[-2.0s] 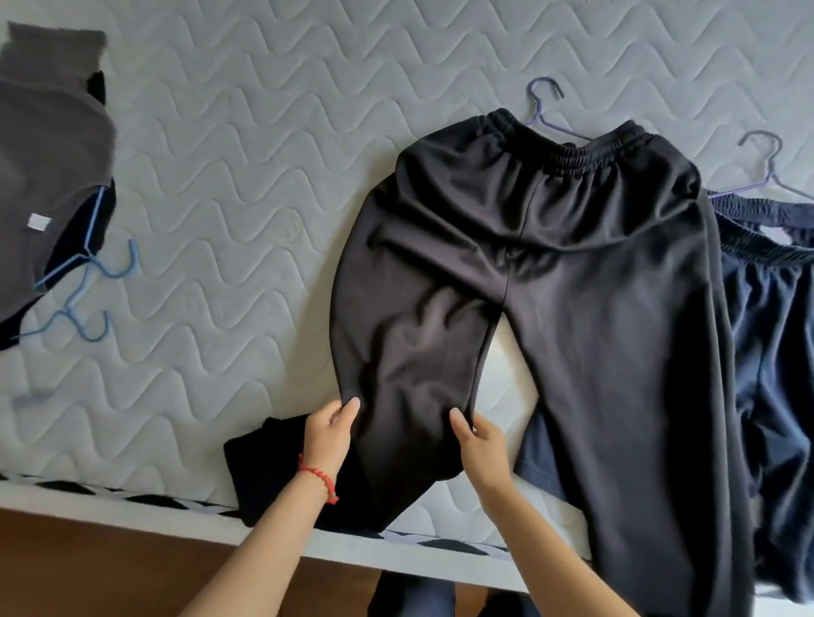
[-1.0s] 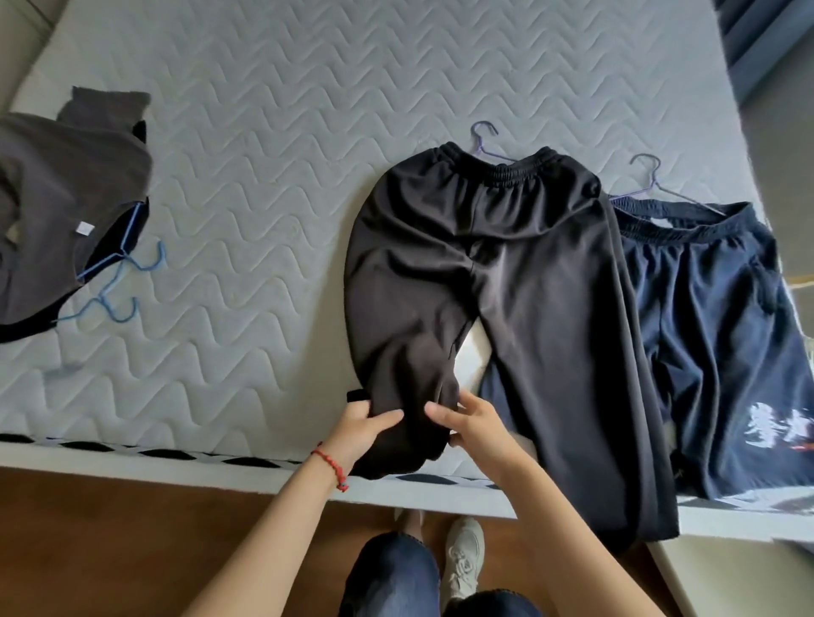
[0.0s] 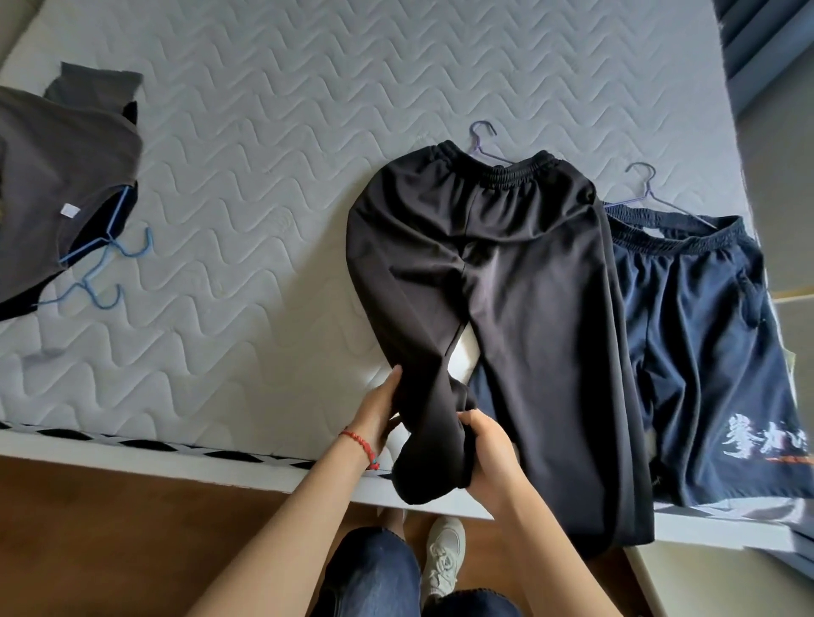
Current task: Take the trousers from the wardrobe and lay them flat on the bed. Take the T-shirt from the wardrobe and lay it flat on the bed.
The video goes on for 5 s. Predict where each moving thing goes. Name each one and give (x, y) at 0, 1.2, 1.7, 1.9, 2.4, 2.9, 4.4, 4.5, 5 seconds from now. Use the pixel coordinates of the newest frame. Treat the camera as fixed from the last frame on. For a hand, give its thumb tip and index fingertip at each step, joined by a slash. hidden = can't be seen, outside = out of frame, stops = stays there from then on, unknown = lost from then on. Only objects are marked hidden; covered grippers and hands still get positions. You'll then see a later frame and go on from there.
black trousers on purple hanger: (486, 286) (485, 292) (478, 299) (480, 302) (478, 298) (466, 296) (475, 287) stops
left hand: (403, 368)/(419, 376) (340, 378)/(363, 373) (284, 482)/(307, 442) (305, 533)/(303, 510) (425, 478)/(421, 462) (524, 453)/(525, 458) (296, 611)/outside outside outside
right hand: (444, 416)/(438, 416) (456, 428)/(440, 432) (392, 501)/(384, 494) (407, 507)/(402, 528) (532, 488)/(525, 484) (604, 479)/(634, 467) (498, 585)/(499, 608) (461, 588)/(465, 613) (236, 562)/(215, 593)

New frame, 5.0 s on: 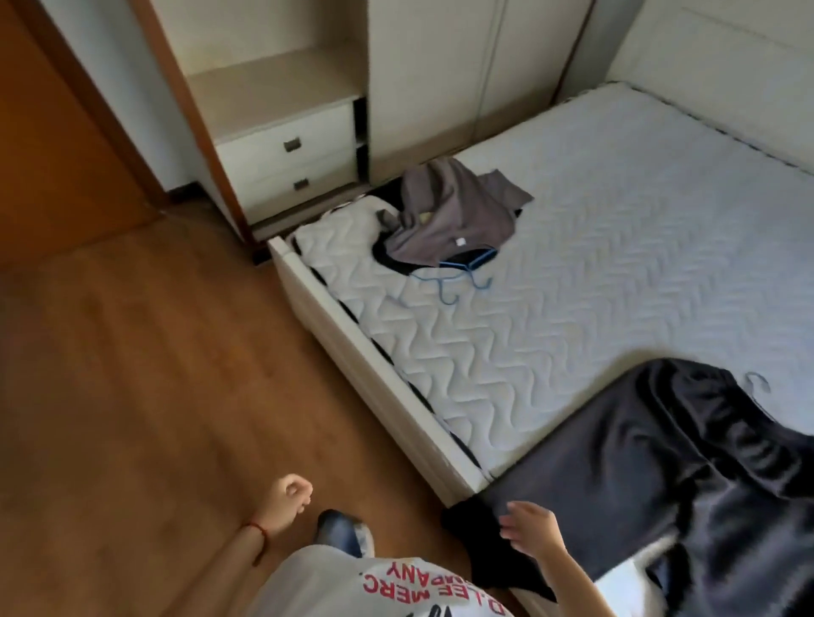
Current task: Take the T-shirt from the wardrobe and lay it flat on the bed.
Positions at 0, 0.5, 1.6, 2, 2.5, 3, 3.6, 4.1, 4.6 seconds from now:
grey cat-print T-shirt on blue hanger: (452, 210) (452, 210) (452, 210) (453, 217) (451, 214) (447, 187) (477, 146) (467, 216) (353, 453)
left hand: (304, 492)/(310, 496) (281, 383)/(284, 386) (314, 193)/(316, 194) (334, 229)/(334, 232) (334, 212)/(334, 214) (366, 155)/(365, 153) outside outside (424, 53)/(445, 69)
right hand: (521, 518)/(512, 524) (460, 415)/(453, 414) (396, 263)/(392, 262) (415, 255)/(408, 254) (432, 236)/(432, 239) (463, 143)/(469, 148) outside outside unknown

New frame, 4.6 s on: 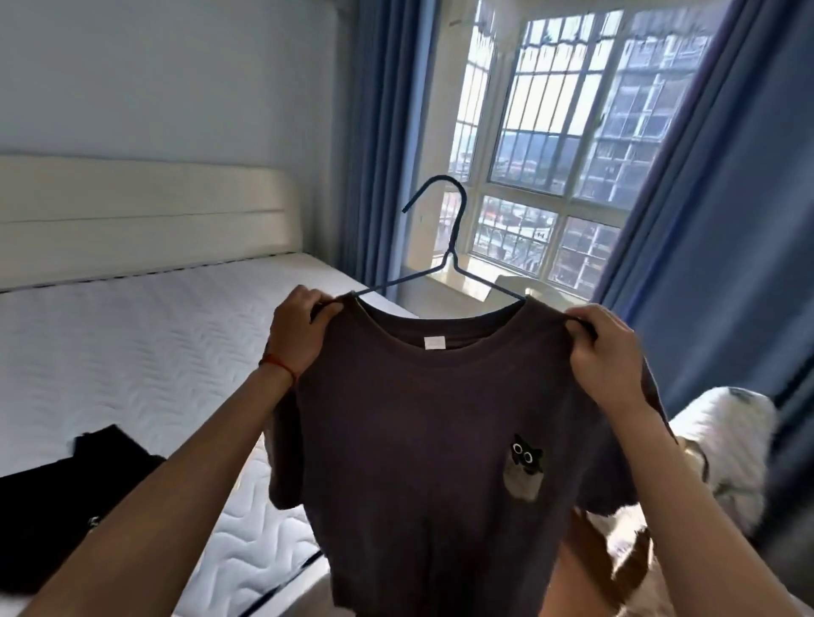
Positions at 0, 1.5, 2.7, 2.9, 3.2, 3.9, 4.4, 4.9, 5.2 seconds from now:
grey cat-print T-shirt on blue hanger: (439, 471) (352, 356) (314, 417) (314, 424) (314, 436) (314, 431) (315, 436) stops
left hand: (336, 302)/(332, 304) (273, 289)/(266, 292) (296, 405)/(288, 414) (309, 425)/(299, 433) (312, 438)/(296, 438) (312, 439)/(294, 439) (313, 452)/(294, 438) (313, 453)/(295, 441) (306, 437)/(294, 435)
right hand: (571, 322)/(562, 314) (371, 279)/(364, 278) (356, 370)/(354, 369) (358, 372)/(360, 370) (352, 380)/(358, 381) (371, 375)/(372, 368) (362, 372)/(367, 375) (398, 369)/(401, 365) (316, 400)/(312, 398)

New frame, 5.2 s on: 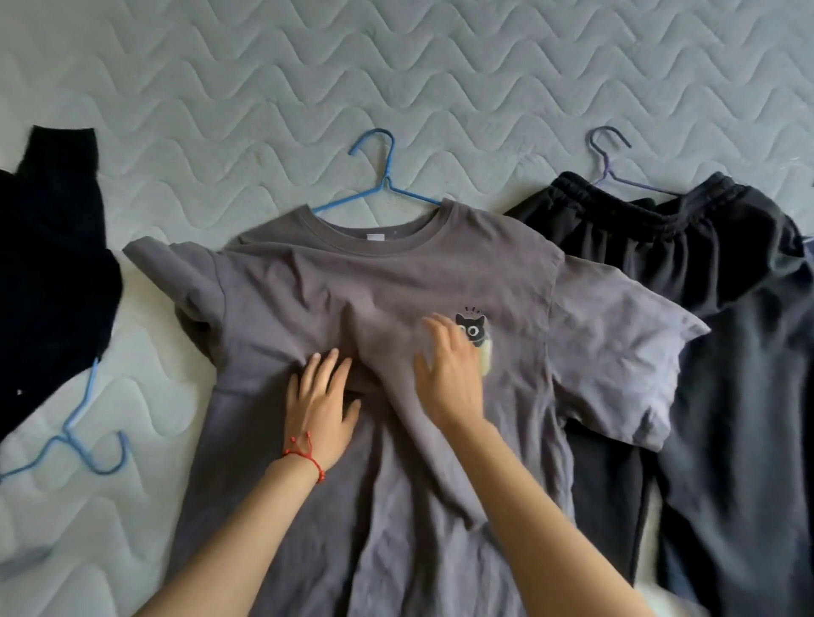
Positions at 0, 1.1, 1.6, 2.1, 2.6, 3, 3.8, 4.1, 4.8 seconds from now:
grey cat-print T-shirt on blue hanger: (382, 407) (383, 392) (385, 397) (389, 402) (387, 427) (391, 436) (389, 451) (396, 458) (431, 410)
left hand: (355, 407)/(346, 371) (208, 293)/(212, 302) (90, 372)/(105, 379) (104, 403)/(103, 399) (162, 455)/(143, 477) (200, 540)/(197, 552) outside outside outside
right hand: (419, 353)/(423, 323) (380, 359)/(388, 322) (378, 358)/(388, 322) (378, 359)/(389, 322) (426, 466)/(440, 432) (507, 602)/(548, 585) outside outside outside

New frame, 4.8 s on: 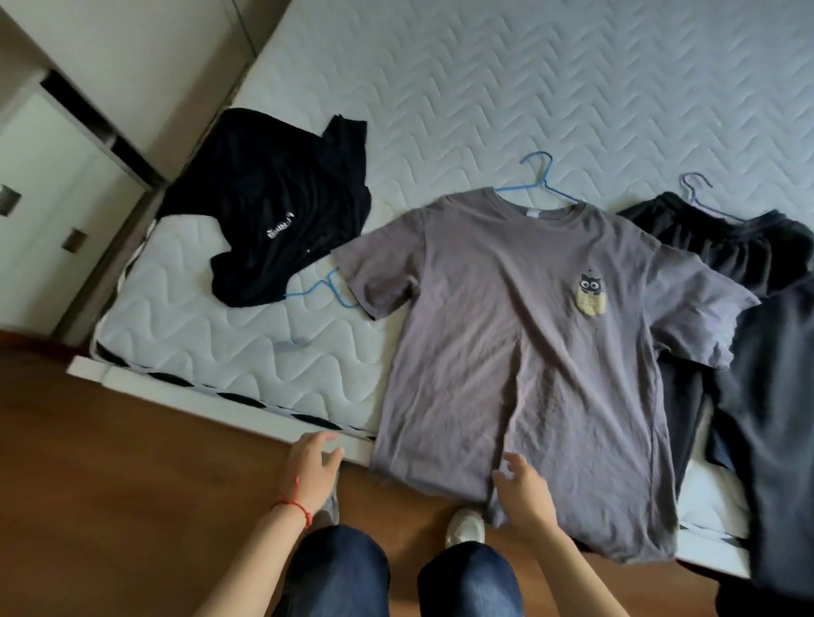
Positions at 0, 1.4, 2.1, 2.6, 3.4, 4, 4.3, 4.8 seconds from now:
black Li-Ning T-shirt on blue hanger: (273, 197) (276, 197) (209, 209) (299, 209) (370, 320) (196, 477) (165, 422) (200, 277)
left hand: (337, 448)/(337, 438) (233, 299)/(240, 302) (155, 289)/(173, 306) (100, 20)/outside outside unknown
right hand: (497, 471)/(502, 452) (276, 301)/(273, 309) (217, 244)/(214, 251) (332, 82)/(326, 84) unknown

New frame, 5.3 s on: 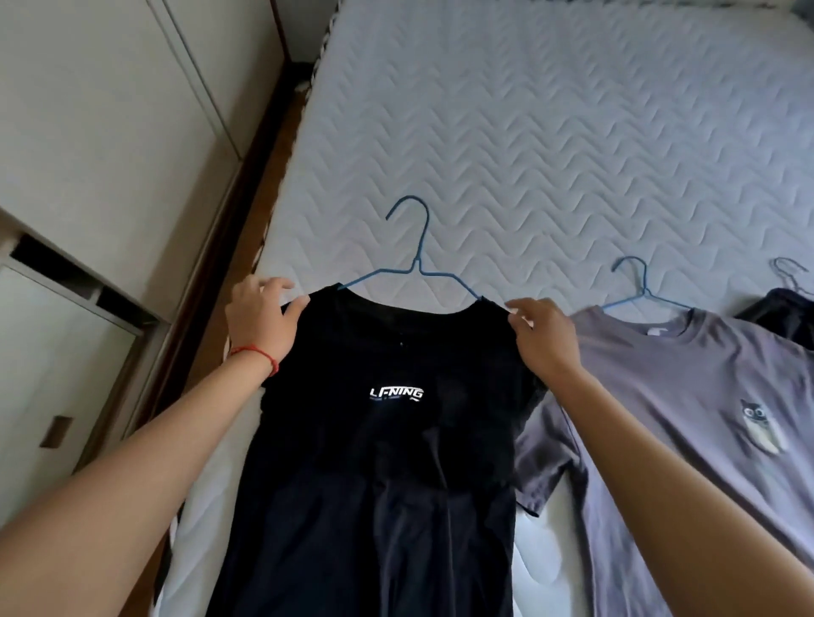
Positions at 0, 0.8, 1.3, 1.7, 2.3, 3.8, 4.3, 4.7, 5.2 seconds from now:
black Li-Ning T-shirt on blue hanger: (382, 471) (377, 470) (386, 459) (378, 468) (373, 477) (396, 429) (398, 405) (403, 402) (401, 397)
left hand: (301, 296)/(289, 289) (405, 432)/(379, 396) (408, 432)/(381, 397) (408, 432)/(382, 397) (407, 433)/(382, 397) (355, 291)/(348, 289) (355, 280)/(350, 277) (324, 289)/(321, 282) (296, 336)/(290, 336)
right hand: (513, 313)/(506, 301) (513, 384)/(511, 365) (517, 344)/(524, 349) (540, 383)/(556, 410) (593, 417)/(598, 429) (482, 308)/(483, 300) (448, 291)/(450, 272) (387, 338)/(396, 316) (390, 340)/(398, 319)

